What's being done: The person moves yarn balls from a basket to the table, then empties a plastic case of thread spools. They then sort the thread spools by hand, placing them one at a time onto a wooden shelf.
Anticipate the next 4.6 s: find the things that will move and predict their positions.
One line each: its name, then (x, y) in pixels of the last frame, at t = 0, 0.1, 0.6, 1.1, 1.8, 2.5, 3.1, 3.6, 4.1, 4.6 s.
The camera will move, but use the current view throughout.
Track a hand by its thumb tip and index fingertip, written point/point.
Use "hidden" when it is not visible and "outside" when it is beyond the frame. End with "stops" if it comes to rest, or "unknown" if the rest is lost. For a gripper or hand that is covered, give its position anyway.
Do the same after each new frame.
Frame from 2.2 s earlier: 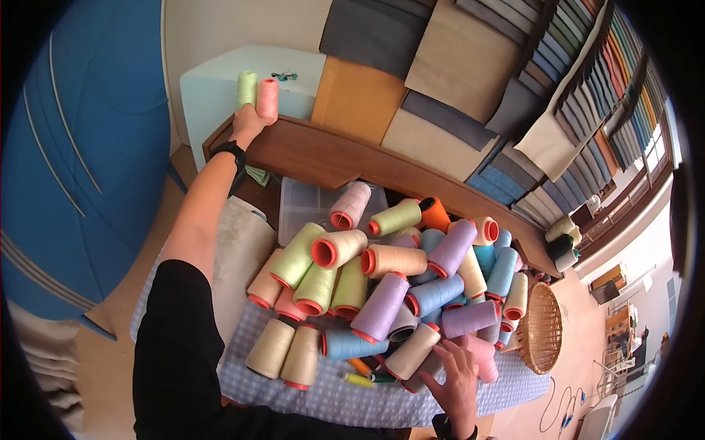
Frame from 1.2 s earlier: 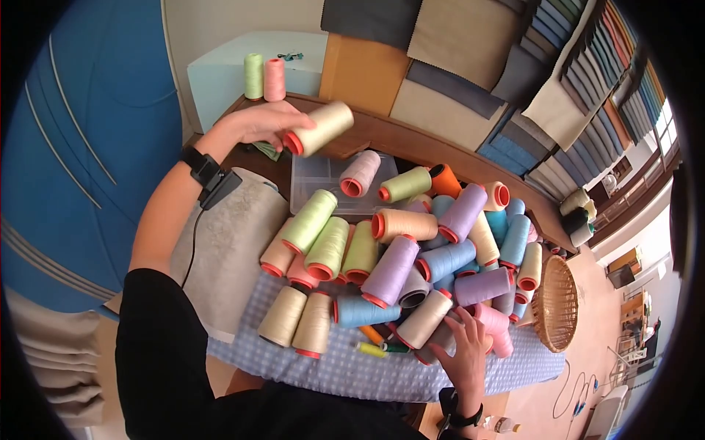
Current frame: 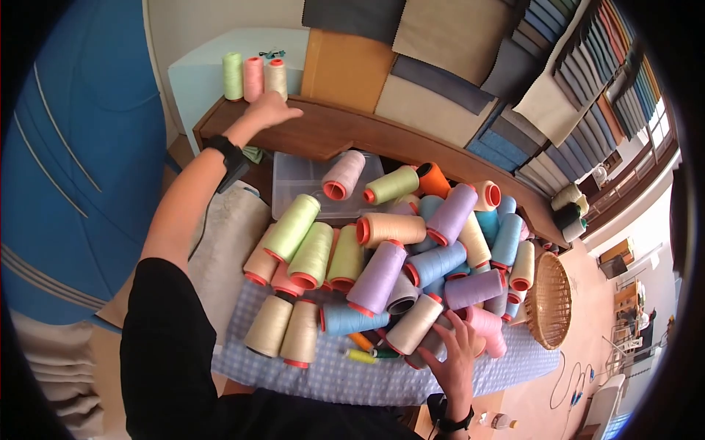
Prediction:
pale lilac thread spool: (344, 175) (344, 175) (357, 167) (313, 99) (301, 85) stops
peach thread spool: (391, 229) (391, 229) (391, 229) (391, 229) (391, 229) (395, 230) (373, 141) (325, 95) (324, 88) (324, 86)
left hand: (299, 113)/(282, 105) (319, 131)/(295, 136) (355, 159)/(336, 173) (315, 119)/(302, 99) (300, 105)/(290, 107) (390, 229)/(356, 197) (360, 139)/(360, 152) (335, 117)/(317, 101) (330, 112)/(310, 106) (328, 211)/(292, 203)

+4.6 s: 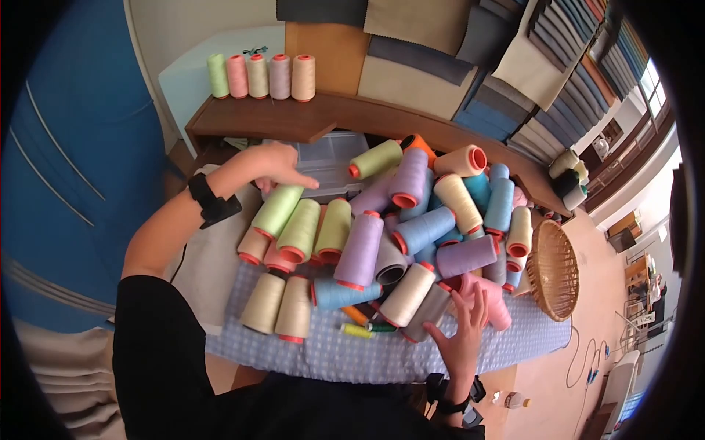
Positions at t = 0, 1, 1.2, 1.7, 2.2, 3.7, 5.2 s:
light green thread spool: (278, 209) (328, 84) stops
purple thread spool: (409, 178) (409, 178) (409, 178) (408, 179) (365, 94) (348, 85) (350, 85)
light green thread spool: (376, 159) (376, 159) (376, 159) (373, 154) (288, 142) (294, 156) (374, 90)
left hand: (311, 186)/(277, 183) (336, 77)/(329, 60) (342, 80)/(331, 62) (367, 163)/(350, 156) (279, 118)/(262, 121) (280, 128)/(264, 137) (305, 146)/(299, 131)
right hand: (427, 327)/(456, 293) (428, 328)/(456, 295) (433, 333)/(462, 295) (404, 170)/(422, 149) (355, 100)/(382, 83) (341, 81)/(370, 83) (409, 156)/(406, 136)

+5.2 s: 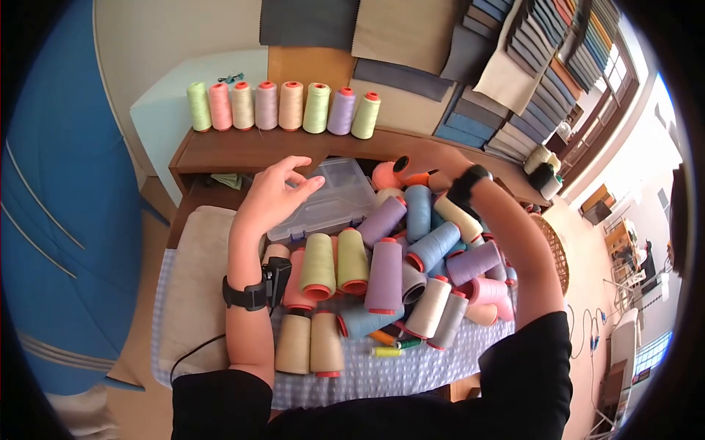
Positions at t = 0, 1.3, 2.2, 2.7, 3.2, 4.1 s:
orange thread spool: (413, 170) (388, 118) (397, 117) stops
peach thread spool: (441, 180) hidden (429, 129) (426, 119) stops
pale yellow thread spool: (458, 219) (458, 219) (458, 219) (458, 219) (455, 210) (381, 162)
left hand: (321, 181)/(307, 164) (310, 178)/(296, 162) (312, 180)/(297, 163) (310, 181)/(295, 165) (314, 183)/(300, 166) (357, 200)/(340, 161)
right hand: (409, 177)/(403, 158) (401, 137)/(403, 129) (421, 137)/(430, 132) (434, 154)/(426, 141) (459, 220)/(460, 192) (393, 165)/(389, 127)

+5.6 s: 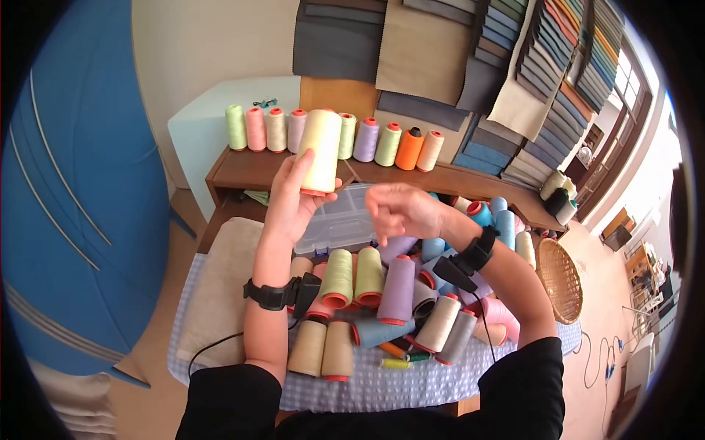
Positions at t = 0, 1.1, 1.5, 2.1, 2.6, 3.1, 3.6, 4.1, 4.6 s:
pale yellow thread spool: (321, 152) (354, 184) (403, 183) (382, 193) (451, 160) (448, 155) stops
turquoise thread spool: (479, 214) (479, 214) (479, 214) (479, 214) (479, 214) (479, 214) (499, 150) (478, 160) (465, 159)
left hand: (307, 151)/(317, 153) (326, 162)/(331, 178) (381, 200)/(377, 189) (362, 208)/(357, 192) (362, 213)/(357, 191) (361, 210)/(355, 189) stops
right hand: (371, 188)/(373, 211) (376, 230)/(380, 226) (425, 176)/(418, 171) (386, 209)/(386, 185) (442, 158)/(455, 159) (474, 196)/(480, 190) (502, 147)/(508, 147) (474, 157)/(474, 166) (476, 183)/(481, 182)

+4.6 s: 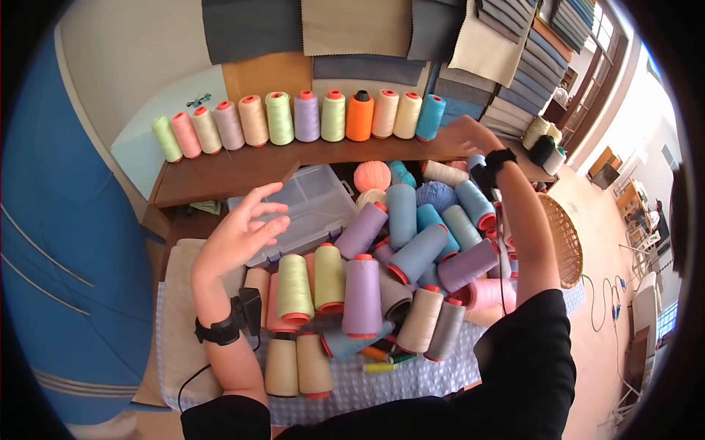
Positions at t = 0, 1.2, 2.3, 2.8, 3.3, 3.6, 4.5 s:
light blue thread spool: (476, 165) (450, 123) stops
light blue thread spool: (476, 205) (476, 205) (478, 131) (465, 121) stops
cream thread spool: (516, 222) (516, 222) (516, 222) (516, 222) (519, 221) (497, 148) (481, 124)
right hand: (446, 142)/(452, 140) (448, 117)/(456, 107) (469, 129)/(482, 117) (464, 128)/(471, 125) (506, 203)/(510, 194) (494, 134)/(498, 125) (483, 136)/(485, 124)

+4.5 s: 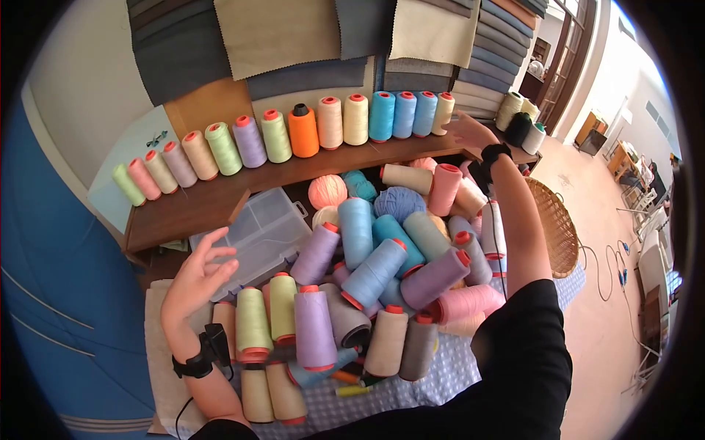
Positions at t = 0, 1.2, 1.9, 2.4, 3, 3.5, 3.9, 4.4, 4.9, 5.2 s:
pink thread spool: (444, 189) (460, 120) (460, 115) stops
beige thread spool: (469, 196) (469, 196) (469, 196) (465, 183) (486, 130) (476, 116) stops
white thread spool: (492, 229) (492, 229) (492, 229) (492, 229) (492, 229) (492, 229) (489, 233) (493, 200) (487, 163) (472, 203)
left hand: (234, 263)/(225, 230) (236, 264)/(225, 233) (236, 268)/(228, 234) (238, 273)/(230, 236) (238, 269)/(230, 234) (244, 271)/(235, 235) (246, 276)/(236, 236) (248, 278)/(238, 238) stops
right hand: (446, 126)/(448, 113) (454, 125)/(463, 125) (471, 135)/(464, 134) (474, 199)/(473, 178) (479, 127)/(490, 123) (475, 133)/(474, 132) (479, 224)/(489, 213) (491, 211)/(489, 187) (487, 166)/(492, 162) (461, 213)/(468, 204)

